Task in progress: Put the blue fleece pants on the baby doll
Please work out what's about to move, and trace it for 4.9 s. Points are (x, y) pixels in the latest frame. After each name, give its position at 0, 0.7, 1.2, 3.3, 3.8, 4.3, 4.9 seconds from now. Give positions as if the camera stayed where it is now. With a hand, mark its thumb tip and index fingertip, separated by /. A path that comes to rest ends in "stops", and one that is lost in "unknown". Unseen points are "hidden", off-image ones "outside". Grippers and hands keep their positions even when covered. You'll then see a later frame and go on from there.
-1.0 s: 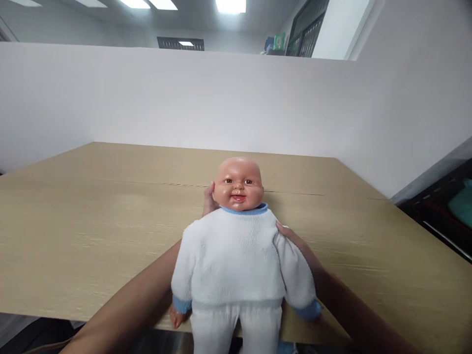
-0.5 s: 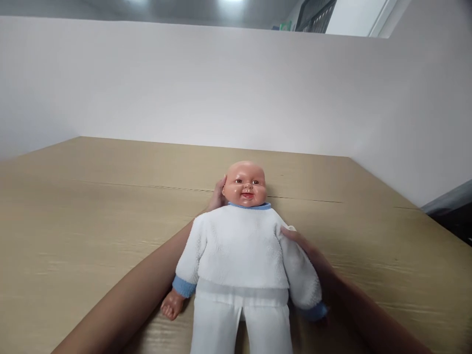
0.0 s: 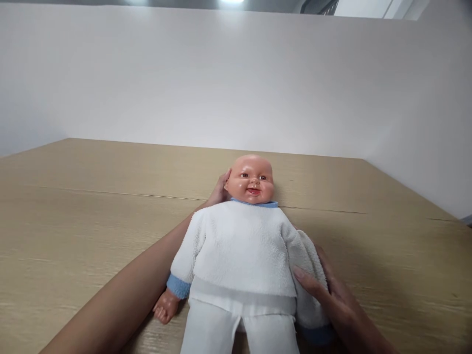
baby doll in white outfit: (243, 293) (249, 251) (250, 252) (247, 242) stops
right hand: (295, 263)/(296, 232) (295, 267)/(303, 233) (292, 271)/(303, 232) outside unknown

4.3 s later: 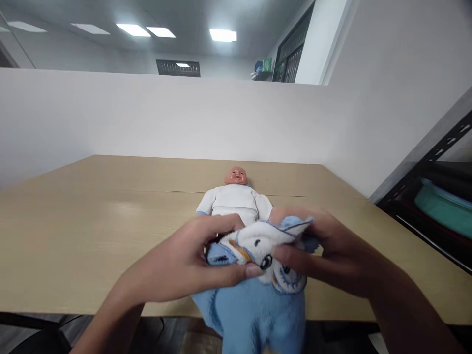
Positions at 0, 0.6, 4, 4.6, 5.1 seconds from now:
blue fleece pants: (257, 290) (242, 199) (249, 202) (251, 193) (239, 237)
left hand: (254, 272)/(244, 254) (247, 178)/(245, 174) (227, 207)/(232, 199) (241, 192)/(243, 198) (235, 245)/(237, 240)

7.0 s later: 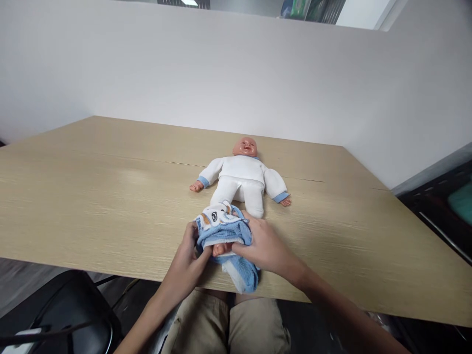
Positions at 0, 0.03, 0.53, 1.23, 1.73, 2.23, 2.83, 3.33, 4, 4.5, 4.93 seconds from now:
blue fleece pants: (229, 239) (228, 237) (235, 220) (245, 227) (250, 229) (253, 228) (254, 225) (252, 227) (254, 225) (259, 226) (258, 223)
left hand: (213, 239)/(210, 220) (212, 237)/(209, 219) (215, 213)/(217, 195) (235, 208)/(238, 190) (257, 204)/(257, 202) (246, 219)/(256, 216) (245, 216)/(259, 211) (243, 225)/(252, 223) stops
right hand: (232, 242)/(229, 220) (233, 241)/(229, 219) (239, 232)/(231, 197) (261, 221)/(261, 206) (269, 224)/(262, 225) (268, 229)/(257, 229) (273, 220)/(254, 220) (271, 229)/(267, 233) (272, 225)/(262, 224) (290, 244)/(278, 243) (285, 235)/(282, 229)

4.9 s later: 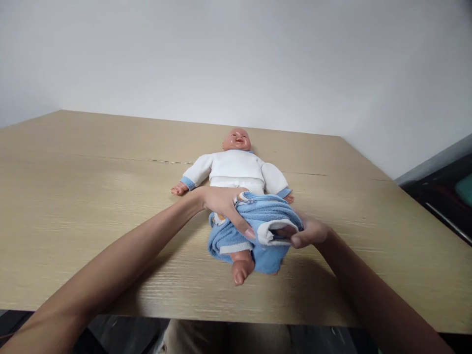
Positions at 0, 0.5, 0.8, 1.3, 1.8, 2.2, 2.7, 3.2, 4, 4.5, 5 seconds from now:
blue fleece pants: (257, 231) (254, 231) (255, 239) (267, 262) (266, 269) (262, 263) (254, 239) (239, 229) (236, 222) (235, 223) (232, 228)
right hand: (292, 248)/(285, 237) (267, 219)/(262, 203) (266, 244)/(265, 223) (278, 279)/(283, 265) (278, 276)/(281, 257) (260, 268)/(267, 257) (271, 245)/(266, 237) (262, 203)/(262, 206) (254, 183)/(257, 192) (256, 197)/(251, 198) (257, 202)/(252, 206)

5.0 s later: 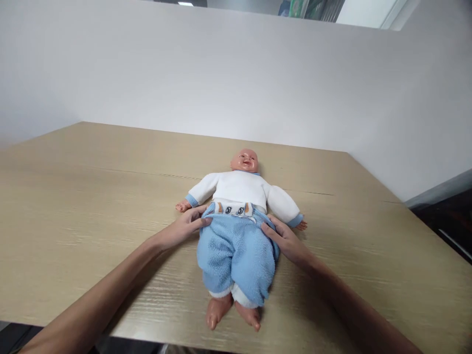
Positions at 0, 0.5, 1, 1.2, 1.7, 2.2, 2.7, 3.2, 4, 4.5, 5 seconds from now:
blue fleece pants: (238, 251) (234, 229) (234, 234) (233, 236) (233, 236) (234, 240) (231, 236) (231, 234) (230, 233) (231, 230) (234, 230)
left hand: (215, 219)/(223, 214) (224, 188)/(221, 191) (214, 196)/(216, 200) (216, 199)/(218, 199) (213, 198)/(219, 203) (217, 201)/(223, 199) (219, 191)/(217, 189) (220, 193)/(218, 189) (212, 193)/(218, 190) (209, 200)/(216, 199) (211, 196)/(209, 202)
right hand: (263, 225)/(259, 227) (260, 195)/(260, 200) (266, 200)/(259, 196) (262, 208)/(262, 214) (266, 205)/(259, 199) (265, 207)/(266, 212) (264, 202)/(262, 203) (259, 199)/(259, 202) (263, 203)/(255, 198) (255, 222)/(250, 205) (265, 208)/(259, 199)

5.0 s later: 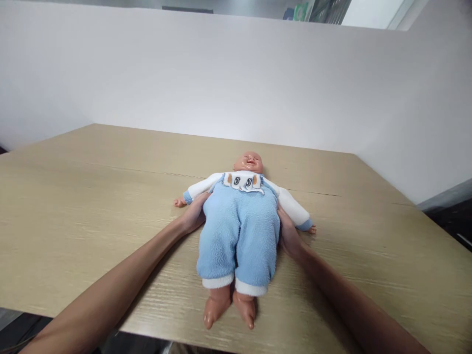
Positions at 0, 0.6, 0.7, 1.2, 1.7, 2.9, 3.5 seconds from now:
left hand: (216, 194)/(214, 200) (217, 187)/(218, 189) (217, 189)/(218, 193) (219, 188)/(222, 187) (216, 186)/(220, 187) (211, 184)/(212, 182) (214, 193)/(215, 187)
right hand: (271, 207)/(264, 198) (277, 198)/(272, 195) (274, 199)/(272, 199) (274, 198)/(269, 194) (277, 196)/(270, 191) (225, 168)/(224, 169) (225, 169)/(216, 160)

